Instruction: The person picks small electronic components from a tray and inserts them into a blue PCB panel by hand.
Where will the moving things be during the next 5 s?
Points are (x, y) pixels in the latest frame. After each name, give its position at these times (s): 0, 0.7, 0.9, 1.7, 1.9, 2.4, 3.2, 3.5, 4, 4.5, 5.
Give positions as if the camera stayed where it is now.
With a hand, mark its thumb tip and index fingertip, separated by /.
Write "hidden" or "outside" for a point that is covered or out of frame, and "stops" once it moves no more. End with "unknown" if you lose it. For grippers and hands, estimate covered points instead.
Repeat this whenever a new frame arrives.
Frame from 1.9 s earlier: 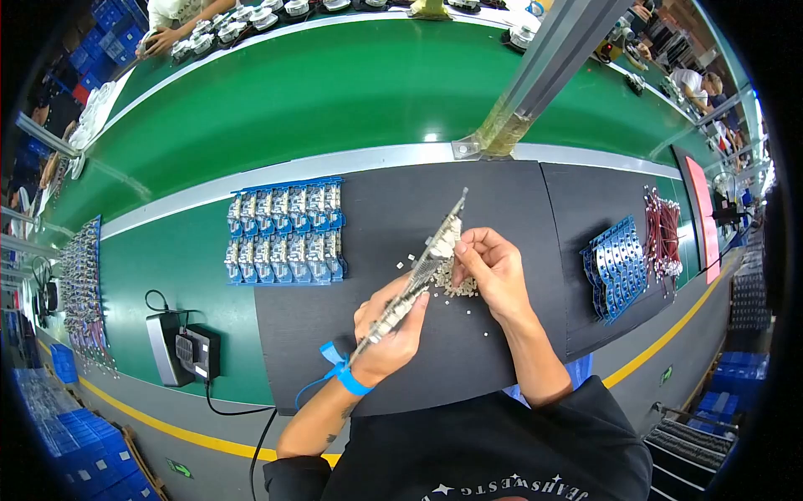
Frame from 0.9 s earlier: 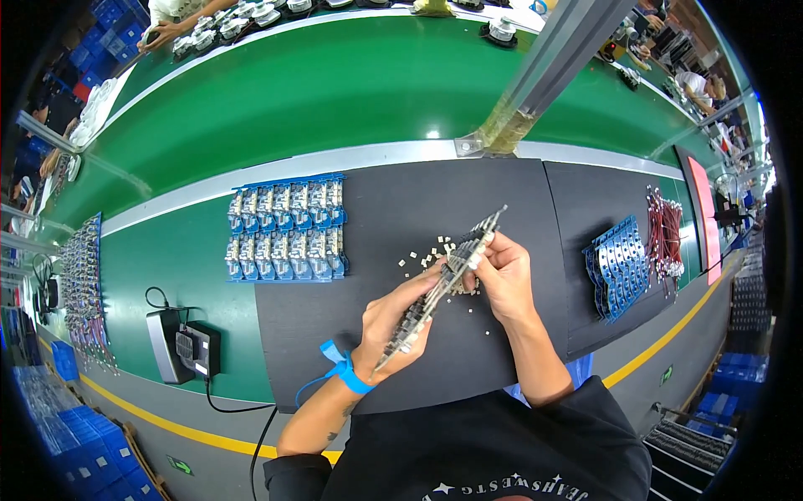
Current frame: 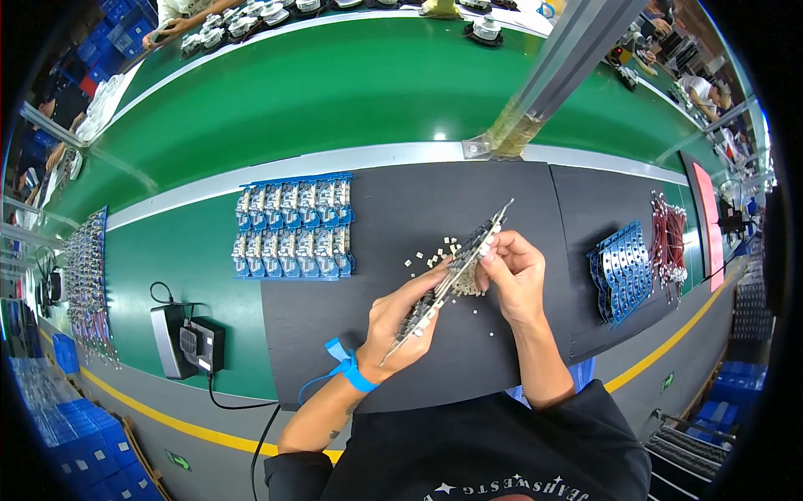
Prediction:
blue PCB panel: (448, 278) (466, 291) (462, 290) (474, 294) (475, 293) (464, 290) (482, 292) (483, 293) (454, 265) (468, 286) (467, 285)
left hand: (442, 298)/(439, 277) (452, 320)/(450, 281) (450, 320)/(449, 279) (455, 321)/(456, 279) (455, 322)/(455, 279) (450, 316)/(451, 277) (451, 312)/(461, 276) (457, 316)/(465, 276) (430, 304)/(433, 273) (444, 307)/(448, 272) (444, 305)/(448, 269)
right hand: (480, 250)/(481, 248) (481, 252)/(478, 249) (485, 249)/(482, 250) (488, 256)/(482, 247) (491, 257)/(484, 247) (497, 254)/(494, 248) (516, 258)/(504, 248) (522, 255)/(515, 251) (498, 250)/(497, 250) (521, 255)/(507, 259) (526, 253)/(513, 249)

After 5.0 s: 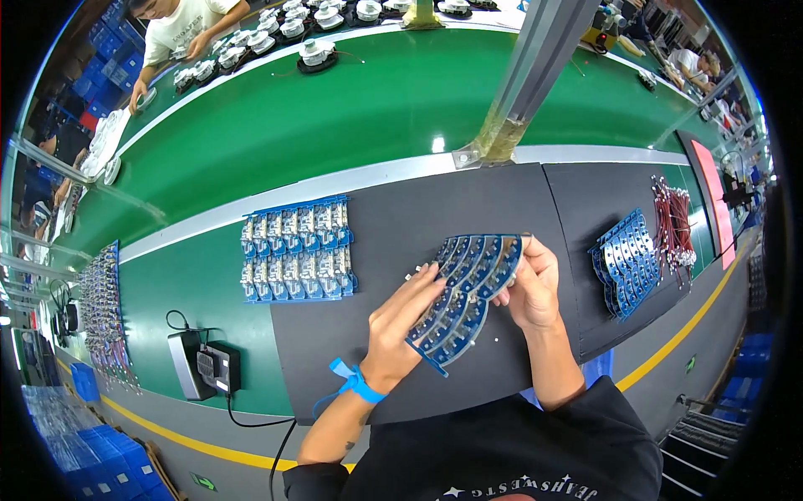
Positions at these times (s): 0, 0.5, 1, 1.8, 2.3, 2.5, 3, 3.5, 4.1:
blue PCB panel: (464, 294) (370, 244) (383, 247) (389, 245) (391, 260) (401, 269) (421, 283) (465, 319) (448, 305)
left hand: (445, 315)/(444, 280) (411, 295)/(381, 255) (418, 304)/(391, 260) (425, 304)/(399, 261) (423, 302)/(411, 273) (424, 299)/(413, 282) (429, 304)/(419, 285) (444, 325)/(438, 291) (441, 317)/(435, 290)
right hand: (519, 258)/(507, 255) (483, 246)/(484, 237) (492, 249)/(485, 245) (516, 231)/(507, 254) (462, 261)/(459, 267) (459, 263)/(454, 273) (461, 267)/(462, 267) stops

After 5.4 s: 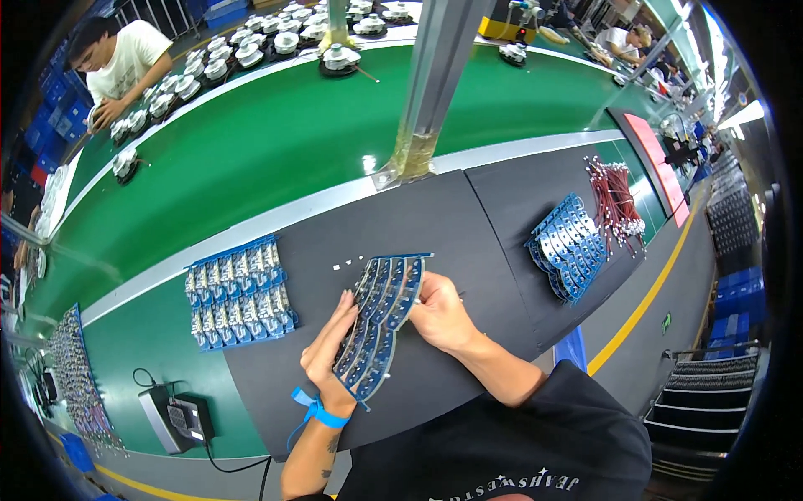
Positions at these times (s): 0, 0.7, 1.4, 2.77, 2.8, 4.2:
blue PCB panel: (379, 321) (386, 308) (364, 296) (394, 307) (395, 308) (231, 292)
left hand: (360, 332)/(353, 307) (367, 325)/(369, 309) (366, 327)/(356, 302) (374, 331)/(356, 300) (372, 330)/(353, 299) (240, 329)/(256, 321)
right hand: (392, 285)/(383, 285) (405, 280)/(397, 284) (398, 288)/(390, 293) (424, 272)/(408, 270) (424, 274)/(406, 267) (261, 266)/(262, 249)

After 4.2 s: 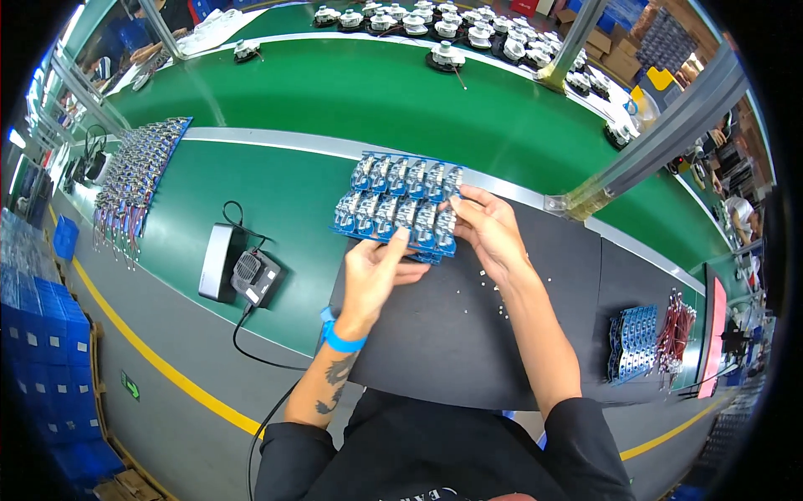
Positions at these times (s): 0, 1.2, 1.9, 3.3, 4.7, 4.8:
blue PCB panel: (634, 342) (669, 344) (513, 241) (480, 255) (487, 258) (503, 275)
left hand: (404, 231)/(410, 236) (511, 303)/(508, 309) (517, 315)/(521, 265) (493, 286)/(494, 268) (480, 289)/(487, 270) (488, 295)/(495, 274)
right hand: (455, 198)/(453, 188) (667, 361)/(675, 352) (569, 262)/(553, 253) (527, 267)/(522, 274) (524, 280)/(520, 283) (529, 277)/(525, 279)

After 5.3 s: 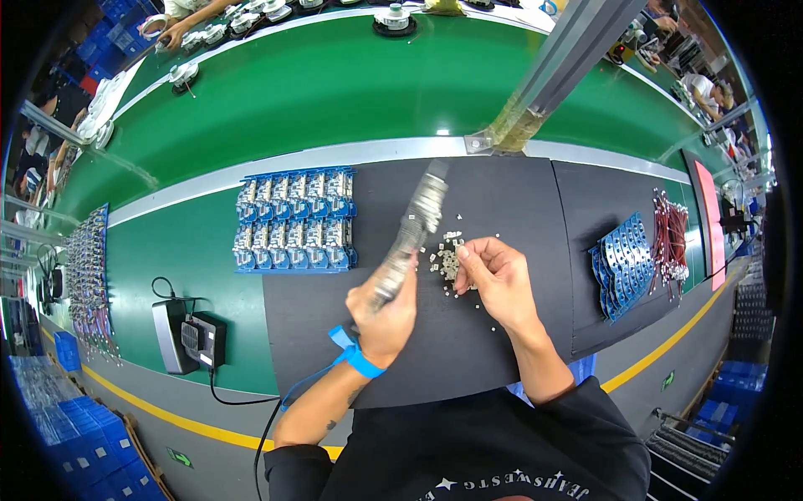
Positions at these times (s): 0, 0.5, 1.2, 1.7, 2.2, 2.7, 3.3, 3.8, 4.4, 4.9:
blue PCB panel: (412, 234) (454, 264) (454, 283) (427, 255) (416, 249) (451, 279) (372, 226) (391, 224) (467, 224) (432, 233)
left hand: (414, 276)/(408, 255) (440, 286)/(436, 266) (438, 295)/(441, 265) (415, 276)/(410, 254) (402, 282)/(397, 252) (434, 287)/(438, 267) (364, 253)/(344, 230) (434, 291)/(392, 222) (438, 278)/(417, 213) (439, 284)/(443, 265)
right hand: (461, 251)/(457, 254) (473, 247)/(465, 250) (468, 254)/(456, 248) (465, 252)/(458, 249) (467, 256)/(457, 258) (494, 249)/(480, 252) (449, 257)/(445, 258) (458, 249)/(458, 250) (459, 260)/(457, 272) (445, 273)/(447, 269)

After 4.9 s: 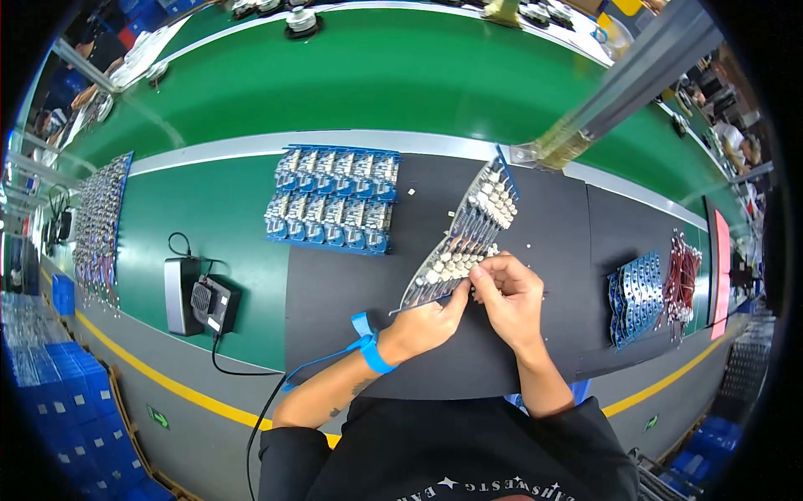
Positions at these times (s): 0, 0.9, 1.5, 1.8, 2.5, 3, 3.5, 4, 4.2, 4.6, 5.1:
blue PCB panel: (467, 232) (448, 222) (496, 248) (451, 218) (490, 257) (454, 231) (501, 262) (487, 245) (501, 253) (407, 204) (444, 227)
left hand: (467, 282)/(474, 265) (448, 275)/(448, 232) (450, 285)/(469, 235) (432, 281)/(441, 241) (453, 294)/(478, 245) (436, 274)/(441, 236) (470, 298)/(470, 233) (458, 280)/(468, 234) (473, 296)/(476, 238) (415, 256)/(409, 216) (422, 268)/(425, 215)
right hand: (473, 273)/(476, 270) (475, 267)/(478, 260) (475, 266)/(472, 267) (479, 267)/(477, 268) (473, 280)/(470, 277) (475, 274)/(475, 267) (475, 291)/(476, 282) (476, 301)/(480, 285) (483, 306)/(482, 301) (480, 283)/(486, 280) (521, 248)/(512, 236)

